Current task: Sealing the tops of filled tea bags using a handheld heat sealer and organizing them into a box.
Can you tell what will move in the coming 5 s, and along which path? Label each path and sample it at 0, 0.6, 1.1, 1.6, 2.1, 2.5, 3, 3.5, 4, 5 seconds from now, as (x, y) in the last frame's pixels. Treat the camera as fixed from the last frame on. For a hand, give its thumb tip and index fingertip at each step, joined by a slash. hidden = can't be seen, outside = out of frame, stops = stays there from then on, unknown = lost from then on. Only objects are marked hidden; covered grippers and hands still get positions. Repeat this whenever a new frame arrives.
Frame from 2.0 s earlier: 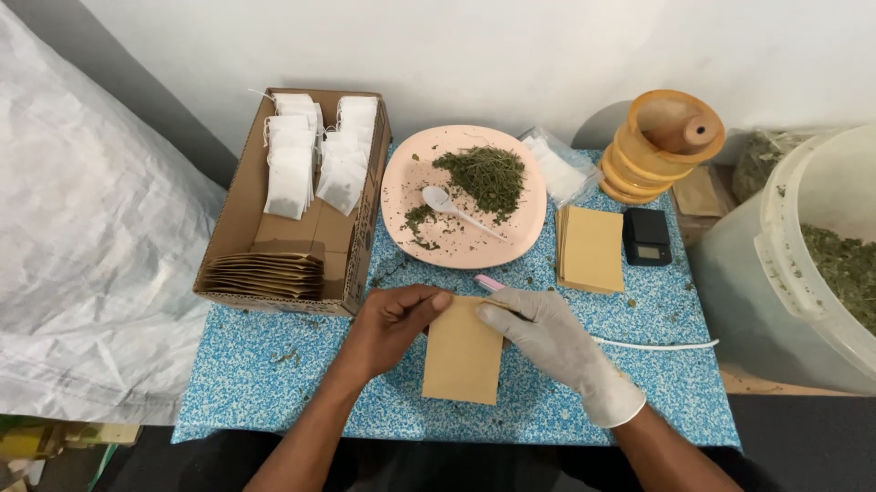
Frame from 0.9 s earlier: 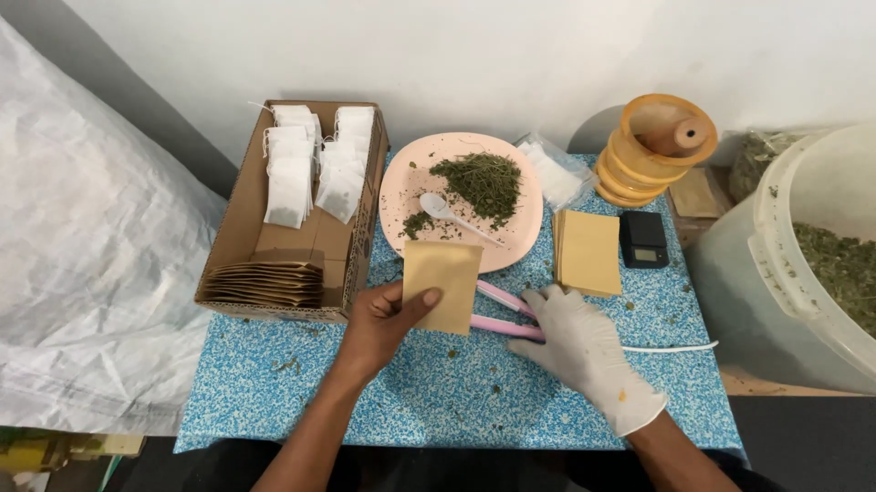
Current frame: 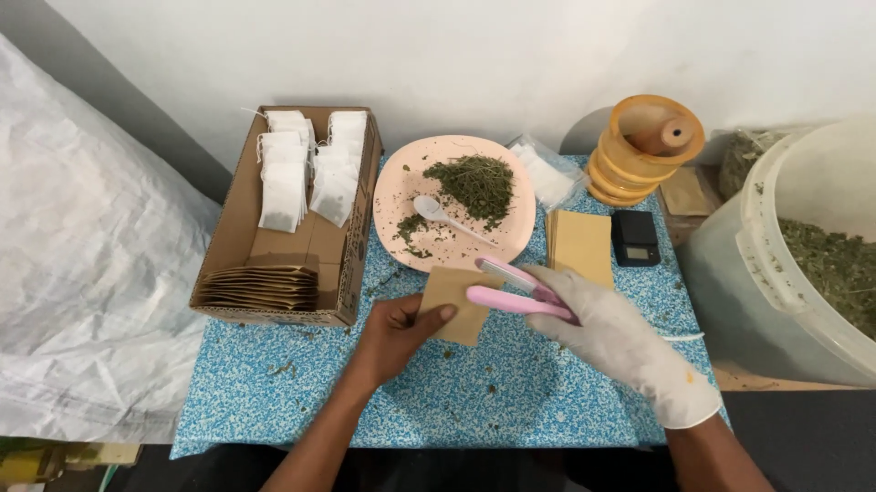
brown paper pouch: (456, 305) (465, 318) (464, 318) (460, 329) (456, 350) (462, 348) (470, 320) (463, 315) (456, 317) (450, 340)
pink handheld heat sealer: (528, 292) (497, 300) (494, 297) (482, 307) (476, 328) (478, 327) (477, 316) stops
left hand: (455, 307)/(459, 309) (462, 315)/(471, 317) (453, 321)/(461, 317) (452, 323)/(448, 279) (455, 337)/(474, 313) (462, 339)/(473, 330) (456, 331)/(462, 325) (444, 325)/(440, 318) (441, 325)/(419, 309) (441, 327)/(454, 314)
right hand: (527, 319)/(525, 271) (497, 323)/(492, 275) (498, 317)/(491, 277) (483, 328)/(476, 291) (476, 344)/(469, 314) (478, 344)/(469, 317) (473, 335)/(466, 303) (477, 329)/(468, 300) stops

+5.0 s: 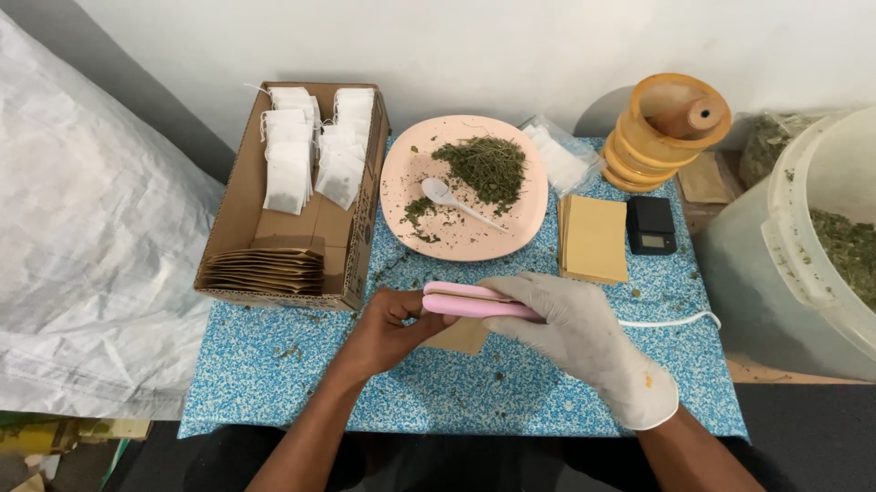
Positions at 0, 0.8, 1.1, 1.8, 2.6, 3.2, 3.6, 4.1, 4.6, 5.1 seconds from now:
brown paper pouch: (458, 328) (459, 328) (459, 330) (463, 351) (467, 341) (472, 305) (462, 314) (479, 310) (466, 321) (464, 328)
pink handheld heat sealer: (485, 302) (486, 298) (486, 302) (482, 325) (487, 316) (488, 304) (488, 312) (490, 306) (494, 300) (494, 300)
left hand: (450, 314)/(463, 302) (452, 310)/(466, 307) (454, 313)/(468, 309) (467, 333)/(483, 308) (471, 328)/(480, 314) (462, 319)/(453, 302) (473, 325)/(490, 319) (457, 319)/(464, 316) (467, 332)/(458, 260) (459, 306)/(470, 310)
right hand: (486, 320)/(479, 283) (489, 318)/(481, 278) (490, 321)/(481, 280) (482, 340)/(475, 309) (481, 331)/(475, 302) (491, 322)/(481, 293) (487, 326)/(478, 298) (489, 322)/(482, 292) (499, 320)/(496, 285) (495, 323)/(489, 282)

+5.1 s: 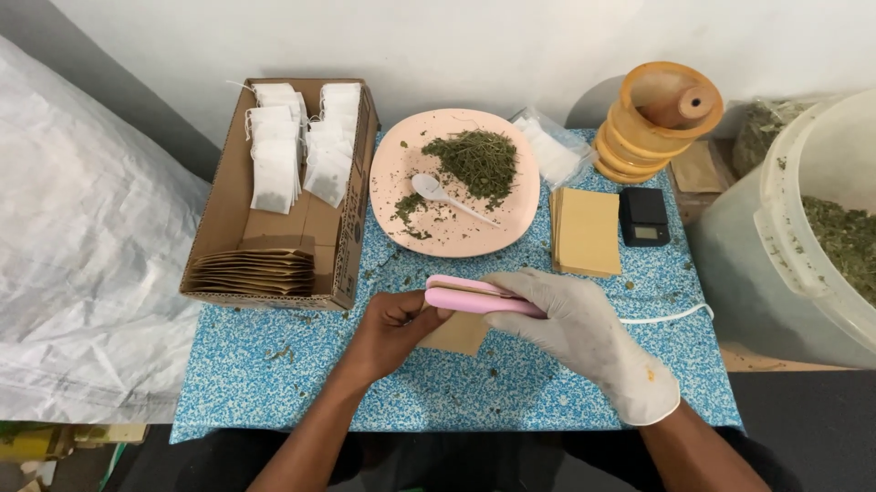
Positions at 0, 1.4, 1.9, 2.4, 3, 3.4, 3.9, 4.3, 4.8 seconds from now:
pink handheld heat sealer: (486, 297) (483, 300) (486, 302) (476, 308) (472, 321) (472, 324) (471, 322) (471, 320) (476, 308)
left hand: (451, 303)/(462, 307) (454, 310)/(457, 278) (456, 313)/(462, 282) (463, 326)/(454, 285) (462, 314)/(457, 302) (437, 297)/(458, 300) (456, 309)/(459, 298) (475, 321)/(458, 296) (443, 307)/(448, 281)
right hand: (487, 320)/(481, 278) (484, 319)/(480, 283) (486, 322)/(479, 289) (480, 323)/(478, 303) (468, 336)/(485, 321) (474, 341)/(477, 321) (473, 338)/(475, 318) (475, 338)/(486, 326) (477, 326)/(488, 310)

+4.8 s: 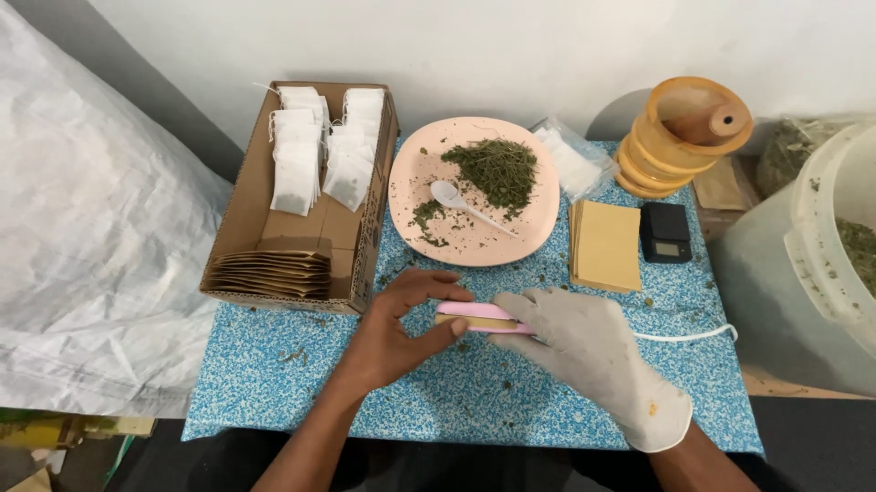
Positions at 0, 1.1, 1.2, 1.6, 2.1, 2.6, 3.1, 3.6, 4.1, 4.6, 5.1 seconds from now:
brown paper pouch: (476, 323) (492, 323) (494, 324) (471, 324) (486, 320) (488, 320) (483, 321) (471, 332) (467, 341) (466, 341) (470, 335)
left hand: (462, 316)/(468, 291) (470, 340)/(481, 319) (470, 340)/(486, 324) (479, 343)/(506, 330) (468, 332)/(466, 320) (469, 332)/(488, 301) (469, 336)/(465, 321) (471, 341)/(457, 255) (469, 327)/(453, 351) (467, 324)/(448, 349) (478, 343)/(488, 335)
right hand: (495, 336)/(506, 321) (482, 339)/(518, 334) (486, 341)/(517, 330) (490, 341)/(513, 327) (495, 337)/(511, 316) (493, 337)/(510, 320) (493, 338)/(520, 324) (493, 339)/(509, 329) (497, 331)/(518, 336) (497, 332)/(501, 331) (505, 329)/(504, 313)

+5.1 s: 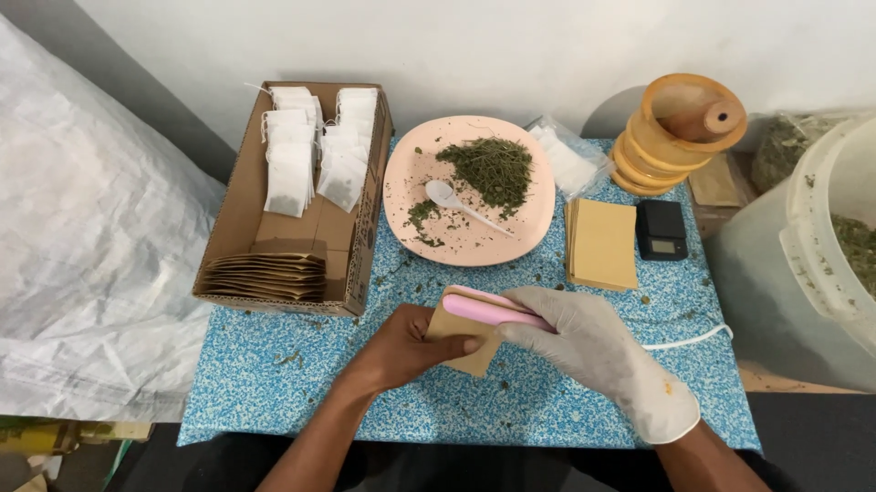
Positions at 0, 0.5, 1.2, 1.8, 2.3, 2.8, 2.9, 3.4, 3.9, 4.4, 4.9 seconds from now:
brown paper pouch: (467, 335) (467, 335) (469, 341) (466, 339) (466, 338) (464, 329) (451, 312) (423, 282) (438, 286) (446, 288) (475, 287)
pink handheld heat sealer: (501, 310) (502, 310) (501, 309) (499, 306) (499, 305) (501, 302) (516, 288) (527, 314) (523, 321) stops
left hand: (475, 343)/(485, 335) (474, 341)/(485, 331) (461, 333)/(466, 349) (462, 316)/(469, 345) (463, 313)/(464, 348) (463, 303)/(448, 348) (451, 294)/(432, 339) (408, 276)/(427, 290) (436, 288)/(435, 265) (447, 286)/(444, 270) (432, 279)/(433, 268)
right hand: (502, 329)/(501, 312) (500, 333)/(498, 299) (502, 335)/(499, 302) (498, 328)/(499, 299) (496, 324)/(496, 298) (500, 325)/(497, 288) (516, 316)/(514, 279) (516, 337)/(509, 292) (512, 341)/(510, 291) (505, 305)/(501, 286) (519, 284)/(512, 272)

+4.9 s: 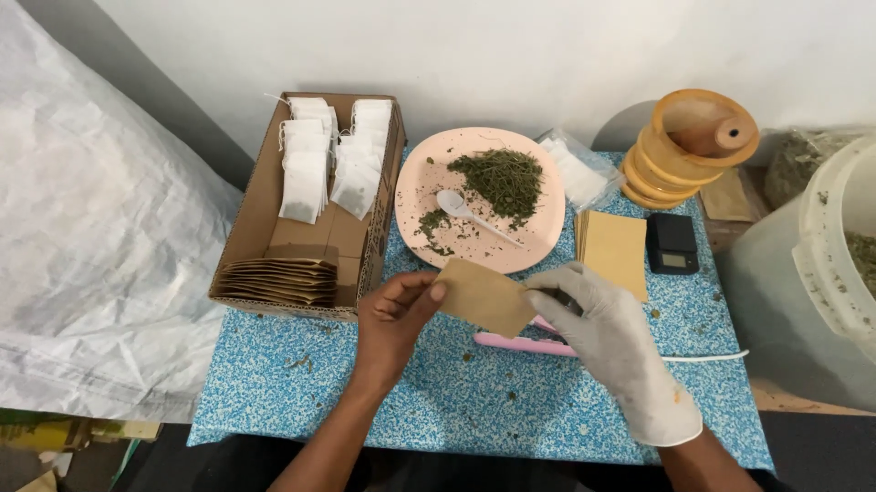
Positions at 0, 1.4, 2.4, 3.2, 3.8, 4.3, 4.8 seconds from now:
brown paper pouch: (483, 297) (263, 238) hidden hidden hidden hidden hidden
white filled tea bag: (301, 197) (301, 197) (301, 197) (301, 197) (301, 197) (298, 189) (358, 176)
left hand: (442, 288)/(443, 277) (284, 233)/(293, 220) (309, 238)/(311, 248) (302, 205)/(288, 190) (310, 202)/(293, 199) (290, 193)/(287, 192) (354, 199)/(348, 195)
right hand: (528, 295)/(521, 283) (561, 270)/(546, 264) (544, 279)/(532, 267) (541, 281)/(529, 269) (538, 285)/(527, 272) (539, 287)/(526, 273) (538, 284)/(530, 260)

